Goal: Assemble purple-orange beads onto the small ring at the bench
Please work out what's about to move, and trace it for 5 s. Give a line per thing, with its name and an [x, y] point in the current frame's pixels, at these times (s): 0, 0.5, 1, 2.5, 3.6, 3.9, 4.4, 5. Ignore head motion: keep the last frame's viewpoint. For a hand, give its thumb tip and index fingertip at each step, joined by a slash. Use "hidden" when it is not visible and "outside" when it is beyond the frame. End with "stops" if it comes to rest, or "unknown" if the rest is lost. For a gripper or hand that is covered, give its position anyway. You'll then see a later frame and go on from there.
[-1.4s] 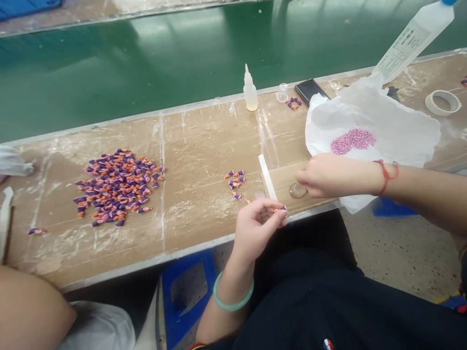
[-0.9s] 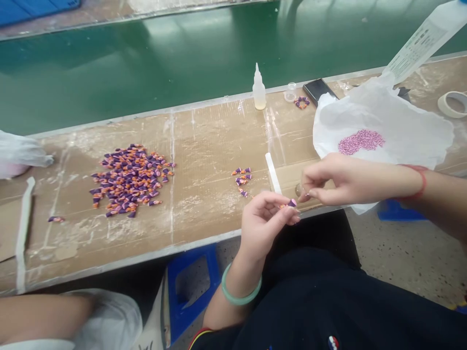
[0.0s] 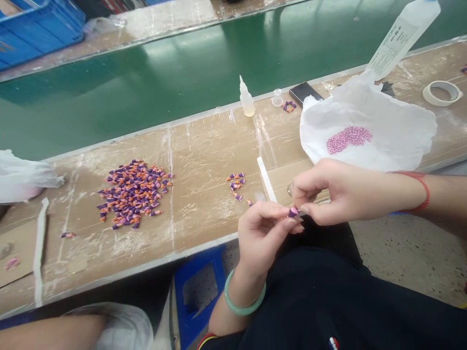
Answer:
purple-orange bead: [291, 213] [291, 214] [290, 210] hidden [225, 204] stops
purple-orange bead: hidden hidden hidden hidden [263, 207] [267, 208] [268, 208] [313, 205]
left hand: [295, 221]/[287, 218] [296, 222]/[287, 219] [296, 218]/[287, 219] [232, 189]/[236, 191] [263, 206]/[258, 208] [266, 204]/[259, 211] [268, 204]/[263, 210] [316, 198]/[308, 207]
right hand: [300, 218]/[311, 221] [300, 214]/[324, 215] [297, 215]/[312, 218] unknown

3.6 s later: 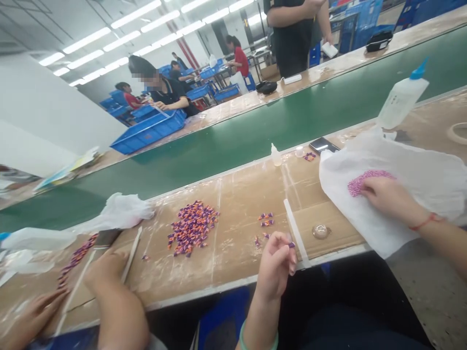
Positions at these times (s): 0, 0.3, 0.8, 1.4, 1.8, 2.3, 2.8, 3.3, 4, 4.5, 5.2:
purple-orange bead: [290, 245] [294, 247] [294, 247] [336, 247] [354, 246] [356, 259] [345, 243] [340, 246] [320, 241] [306, 248] [307, 248]
left hand: [290, 244]/[286, 247] [292, 242]/[287, 250] [295, 243]/[290, 249] [337, 239]/[333, 249] [353, 240]/[351, 222] [354, 249]/[360, 234] [343, 236]/[345, 241] [336, 241]/[338, 253] [319, 239]/[318, 238] [311, 249]/[308, 248] [312, 255]/[305, 248]
right hand: [362, 190]/[366, 195] [363, 189]/[363, 194] [368, 185]/[373, 178] [365, 210]/[374, 204] [358, 225]/[360, 227] [369, 241]/[355, 252] [346, 235]/[348, 240] [345, 242]/[348, 249] [341, 236]/[348, 245] [330, 223]/[337, 229] [316, 239]/[329, 248]

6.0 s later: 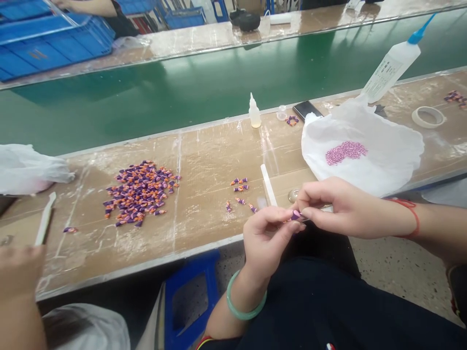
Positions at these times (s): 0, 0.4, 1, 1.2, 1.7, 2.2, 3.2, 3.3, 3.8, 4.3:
purple-orange bead: [294, 216] [294, 216] [298, 226] [294, 231] [273, 220] hidden hidden hidden [244, 221] [244, 221]
purple-orange bead: hidden hidden hidden hidden hidden hidden [261, 203] [268, 206] [282, 222] [284, 225]
left hand: [299, 223]/[292, 219] [300, 224]/[294, 220] [302, 232]/[298, 229] [299, 238]/[296, 235] [279, 224]/[275, 222] [238, 208]/[239, 201] [263, 205]/[268, 206] [274, 208]/[274, 208] [283, 217]/[279, 223] [286, 223]/[280, 230]
right hand: [302, 215]/[312, 220] [304, 216]/[308, 225] [306, 223]/[312, 235] [304, 230]/[306, 242] [300, 220]/[289, 216] [332, 186]/[323, 185] [326, 193]/[315, 196] [327, 195]/[316, 198] [345, 165]/[346, 160] [341, 159]/[339, 164]

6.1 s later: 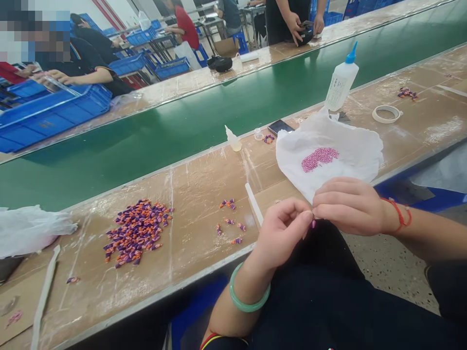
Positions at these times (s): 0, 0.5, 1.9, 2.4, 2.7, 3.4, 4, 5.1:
purple-orange bead: [312, 223] [294, 226] [265, 236] [257, 232] [255, 228] [258, 231] [261, 227] [274, 228]
left hand: [318, 211]/[310, 224] [301, 220]/[303, 234] [265, 236]/[267, 237] [258, 233]/[259, 232] [253, 234]/[252, 230] [256, 239]/[250, 235] [260, 234]/[258, 231] [274, 230]/[272, 231]
right hand: [325, 217]/[316, 224] [312, 215]/[314, 224] [289, 198]/[291, 204] [275, 205]/[281, 208] [252, 225]/[266, 228] [266, 229]/[273, 234] [259, 226]/[270, 230] [273, 217]/[276, 220]

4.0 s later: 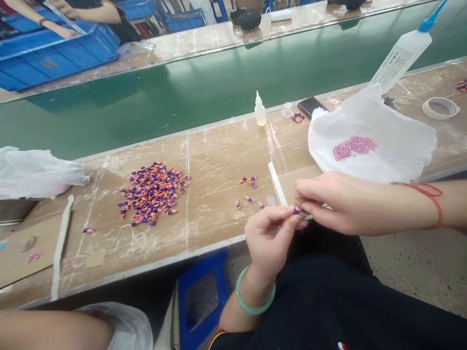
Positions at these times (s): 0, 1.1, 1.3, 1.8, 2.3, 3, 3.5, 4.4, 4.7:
purple-orange bead: [297, 209] [303, 211] [274, 214] hidden hidden [245, 199] stops
purple-orange bead: [244, 181] [244, 181] [244, 181] [251, 186] [258, 191] [313, 203] [343, 193] [333, 198] [326, 200]
left hand: [300, 216]/[296, 213] [308, 214]/[300, 215] [281, 215]/[277, 217] [250, 183]/[253, 188] [261, 191]/[255, 191] [313, 202]/[314, 205] [348, 190]/[348, 195] [336, 195]/[331, 204] [334, 197]/[326, 206]
right hand: [302, 207]/[317, 213] [309, 200]/[309, 204] [329, 182]/[327, 186] [362, 157]/[357, 162] [358, 157]/[358, 159] [361, 164]/[365, 169] [357, 184]/[356, 193] [344, 196]/[348, 203] [339, 197]/[345, 203]

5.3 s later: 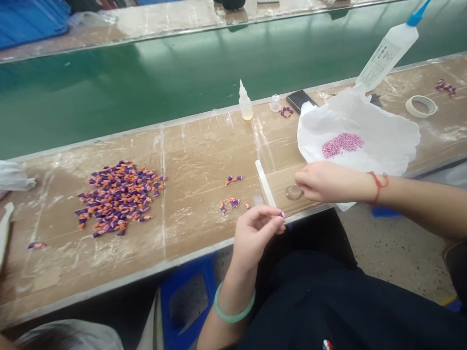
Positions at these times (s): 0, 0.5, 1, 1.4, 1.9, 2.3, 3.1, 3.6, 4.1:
purple-orange bead: [279, 215] [277, 213] [284, 216] [289, 220] [293, 221] [291, 220] [235, 202] [230, 204] [230, 204]
purple-orange bead: [229, 180] [229, 180] [229, 180] [229, 180] [229, 180] [229, 180] [229, 180] [223, 176] [264, 194]
left hand: [285, 217]/[281, 215] [286, 215]/[282, 213] [291, 222]/[285, 215] [291, 228]/[287, 220] [294, 227]/[291, 221] [291, 225]/[287, 219] [233, 198]/[232, 196] [229, 181]/[226, 182] [273, 196]/[259, 205]
right hand: [304, 187]/[312, 191] [302, 187]/[309, 190] [297, 213]/[308, 217] [303, 217]/[303, 225] [300, 219]/[306, 226] [299, 216]/[308, 226] [322, 180]/[314, 180] [358, 152]/[352, 156] [334, 157]/[336, 160]

